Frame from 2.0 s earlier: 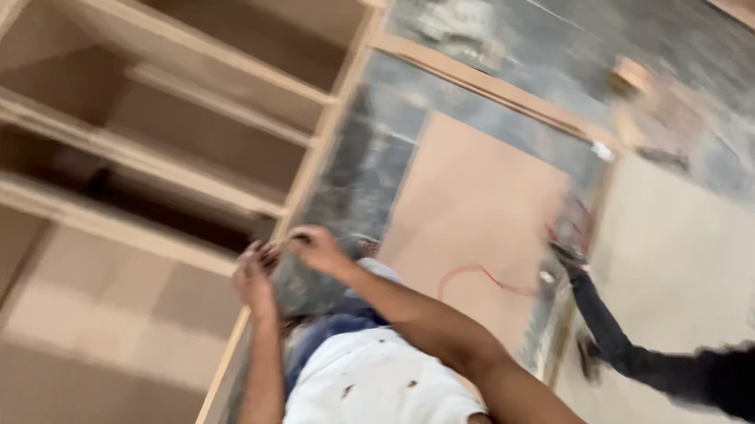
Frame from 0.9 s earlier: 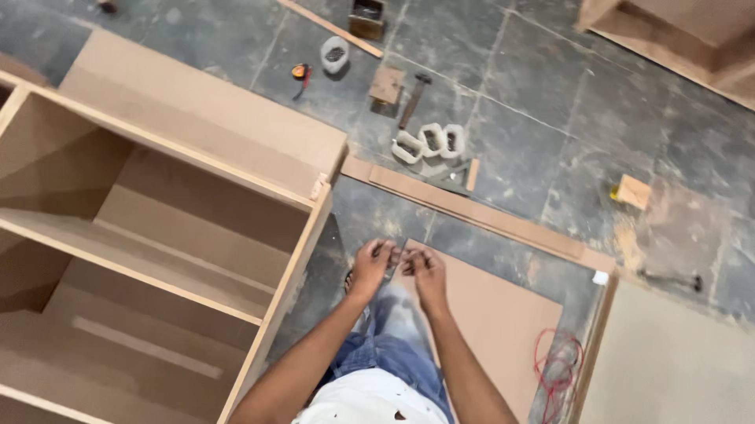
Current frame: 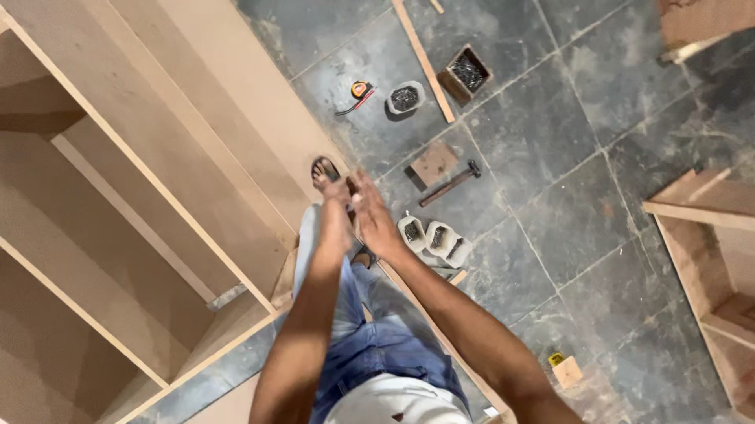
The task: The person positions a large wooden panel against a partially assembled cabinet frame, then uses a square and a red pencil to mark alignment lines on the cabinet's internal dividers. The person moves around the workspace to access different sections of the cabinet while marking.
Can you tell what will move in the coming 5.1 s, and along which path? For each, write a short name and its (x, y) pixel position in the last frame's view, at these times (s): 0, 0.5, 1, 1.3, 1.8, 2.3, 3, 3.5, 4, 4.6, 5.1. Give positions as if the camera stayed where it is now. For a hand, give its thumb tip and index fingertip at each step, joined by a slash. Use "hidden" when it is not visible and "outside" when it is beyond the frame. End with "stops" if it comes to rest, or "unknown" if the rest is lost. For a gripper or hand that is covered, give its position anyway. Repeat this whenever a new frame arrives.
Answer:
red pencil: (362, 99) (362, 99) (368, 106) (354, 91) (242, 55) (19, 81) outside (8, 89) (101, 96) outside outside
left hand: (337, 176)/(362, 174) (340, 104)/(347, 105) (332, 123)/(339, 126) (333, 99)/(338, 101) (247, 67)/(261, 78) (54, 123)/(62, 124) outside (127, 113)/(121, 117) (198, 112)/(197, 114) (3, 81)/(11, 72) outside
right hand: (361, 200)/(362, 176) (363, 105)/(363, 108) (372, 98)/(377, 103) (353, 80)/(355, 79) (218, 44)/(221, 55) outside/(3, 115) outside (35, 114)/(78, 124) (142, 108)/(165, 112) outside outside

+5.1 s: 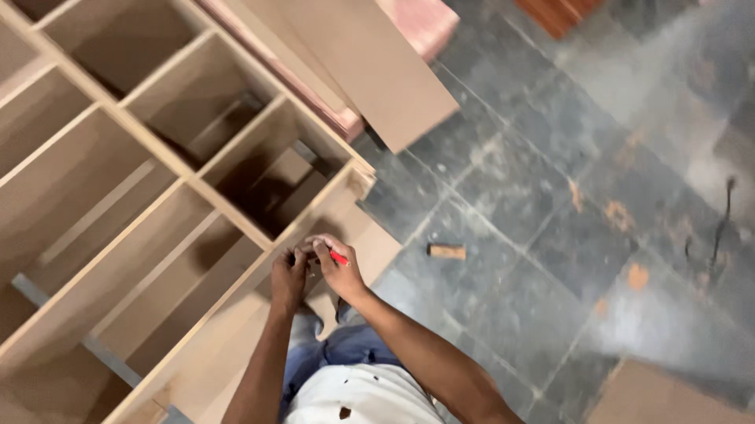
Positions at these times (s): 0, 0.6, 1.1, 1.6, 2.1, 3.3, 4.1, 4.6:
red pencil: (335, 254) (417, 216) (455, 102) outside outside outside outside outside
left hand: (301, 248)/(308, 255) (350, 184)/(356, 193) (400, 95)/(397, 111) outside outside outside outside outside
right hand: (318, 243)/(308, 244) (409, 205)/(404, 200) (445, 92)/(438, 93) outside outside outside outside outside

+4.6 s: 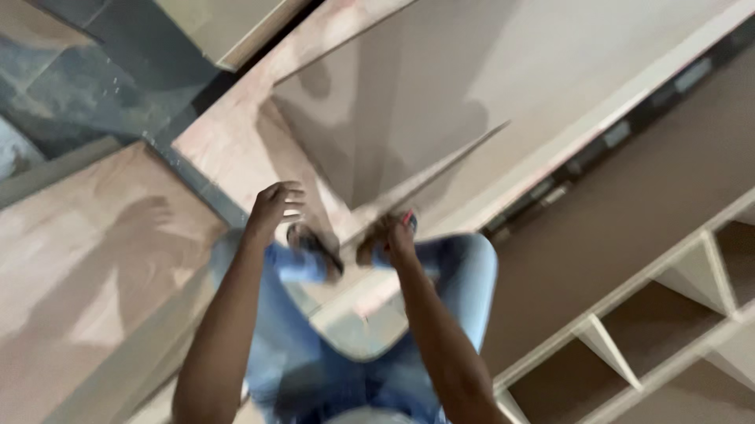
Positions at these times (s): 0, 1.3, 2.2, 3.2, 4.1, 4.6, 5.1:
red pencil: (403, 223) (487, 221) (470, 215) (457, 276) outside outside outside
dark metal try square: hidden hidden hidden (379, 179) outside outside outside
long brown wooden panel: (460, 77) (448, 122) (454, 107) (504, 19) stops
left hand: (286, 192)/(298, 194) (352, 104)/(339, 84) (324, 137)/(314, 123) (352, 223)/(346, 220) outside outside outside
right hand: (391, 201)/(374, 210) (476, 206)/(476, 195) (451, 201)/(446, 206) (460, 272)/(457, 259) outside outside outside

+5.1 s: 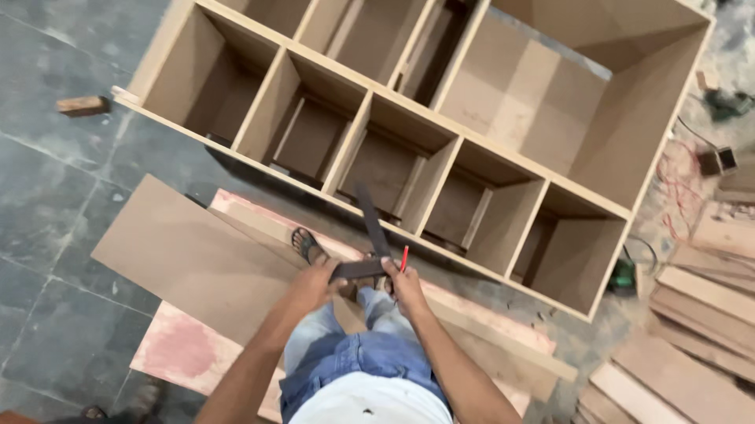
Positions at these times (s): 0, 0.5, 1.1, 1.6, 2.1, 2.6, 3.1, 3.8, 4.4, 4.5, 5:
red pencil: (403, 260) (427, 177) (437, 120) (434, 130) (431, 132) (459, 130) (454, 124) stops
dark metal try square: (377, 241) (404, 147) (418, 90) (430, 108) (432, 108) stops
left hand: (344, 281)/(339, 259) (342, 179)/(348, 153) (354, 124)/(358, 97) (381, 124)/(386, 106) (392, 118)/(400, 103) (392, 113)/(400, 97) stops
right hand: (386, 258)/(382, 268) (410, 176)/(403, 182) (418, 116)/(411, 123) (420, 134)/(420, 138) (421, 132)/(419, 133) (457, 124)/(446, 129) (446, 118)/(446, 116) stops

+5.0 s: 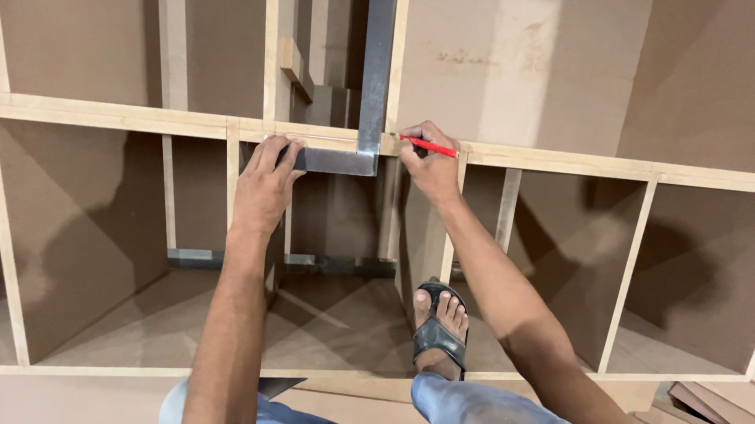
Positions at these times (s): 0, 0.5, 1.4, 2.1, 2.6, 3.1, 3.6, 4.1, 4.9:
red pencil: (426, 145) (423, 146) (426, 144) (431, 155) (410, 175) (429, 170) (420, 168) stops
right hand: (406, 143)/(406, 138) (404, 144)/(402, 140) (406, 143)/(405, 139) (413, 143)/(415, 135) (401, 160)/(399, 139) (422, 159)/(414, 136) (412, 161)/(408, 145) stops

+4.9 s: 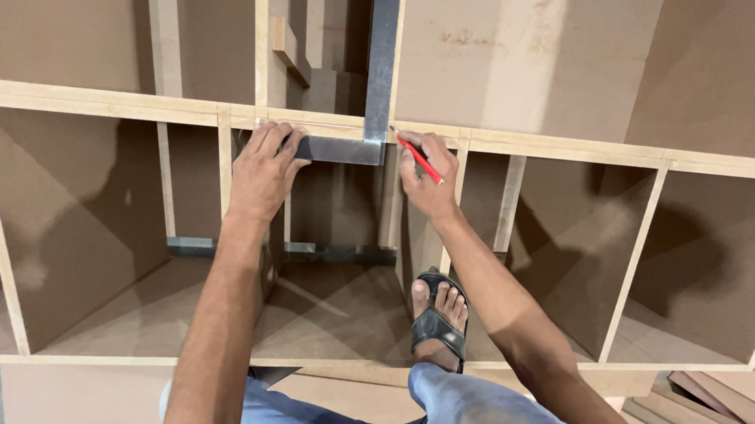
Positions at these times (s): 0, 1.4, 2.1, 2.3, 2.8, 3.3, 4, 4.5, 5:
red pencil: (418, 157) (417, 142) (423, 122) (419, 156) (410, 152) (412, 206) (407, 150) (408, 209) (316, 182)
dark metal try square: (376, 113) (376, 113) (377, 113) (377, 112) (377, 112) (377, 120) (377, 115) (374, 116) (331, 138)
left hand: (302, 163)/(300, 130) (302, 164)/(301, 130) (301, 164)/(300, 130) (301, 165)/(300, 132) (303, 163)/(301, 129) (304, 165)/(299, 132) (302, 164)/(299, 130) (304, 168)/(300, 135) (285, 227)/(272, 193)
right hand: (408, 151)/(404, 133) (413, 139)/(406, 121) (416, 119)/(405, 109) (408, 160)/(396, 151) (408, 156)/(400, 125) (405, 199)/(396, 169) (403, 154)/(398, 119) (401, 212)/(391, 179) (323, 212)/(302, 186)

